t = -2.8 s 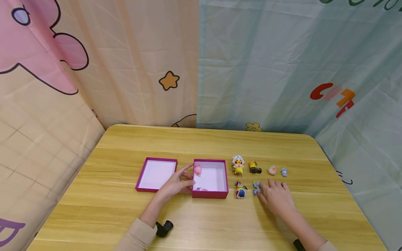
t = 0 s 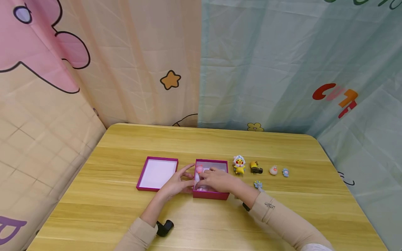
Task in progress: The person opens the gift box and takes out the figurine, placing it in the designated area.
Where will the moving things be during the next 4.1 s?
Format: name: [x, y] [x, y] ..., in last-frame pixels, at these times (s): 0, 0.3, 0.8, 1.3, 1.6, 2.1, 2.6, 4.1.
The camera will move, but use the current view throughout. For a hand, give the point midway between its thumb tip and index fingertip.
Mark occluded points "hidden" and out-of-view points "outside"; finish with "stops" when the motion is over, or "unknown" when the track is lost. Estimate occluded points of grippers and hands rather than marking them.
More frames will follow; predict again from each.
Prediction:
pink and green figurine: [202, 188] [203, 185] [205, 184] [207, 184] [206, 184] [205, 181] [210, 173] [266, 175]
right hand: [199, 189] [201, 184] [202, 182] [204, 185] [202, 185] [202, 183] [207, 175] [264, 177]

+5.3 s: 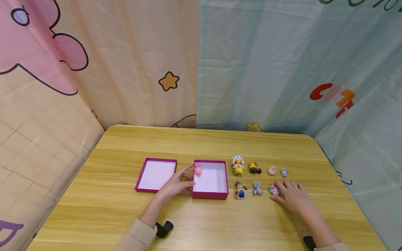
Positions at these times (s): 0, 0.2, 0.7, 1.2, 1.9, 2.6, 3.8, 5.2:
right hand: [273, 192] [273, 192] [273, 189] [261, 175] [226, 169] [201, 173] stops

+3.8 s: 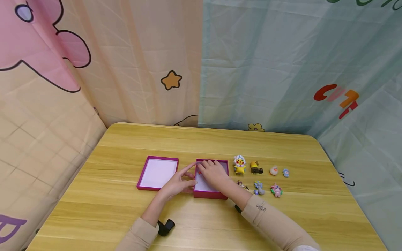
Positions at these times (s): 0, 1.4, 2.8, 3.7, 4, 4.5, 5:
small round pink figurine: hidden hidden hidden [220, 167] [233, 168] [255, 167] hidden
right hand: [200, 171] [200, 173] [202, 176] [217, 167] [231, 167] [254, 168] [274, 173]

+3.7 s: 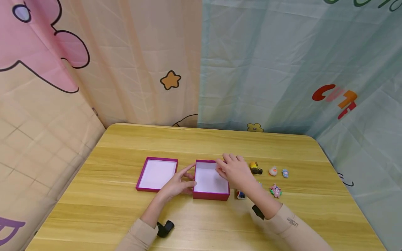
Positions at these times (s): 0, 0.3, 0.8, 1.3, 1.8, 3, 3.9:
small round pink figurine: [220, 168] [232, 168] [255, 168] hidden hidden [292, 192] [292, 193]
right hand: [217, 168] [230, 167] [254, 168] [274, 174] [286, 182] [291, 192] [290, 192]

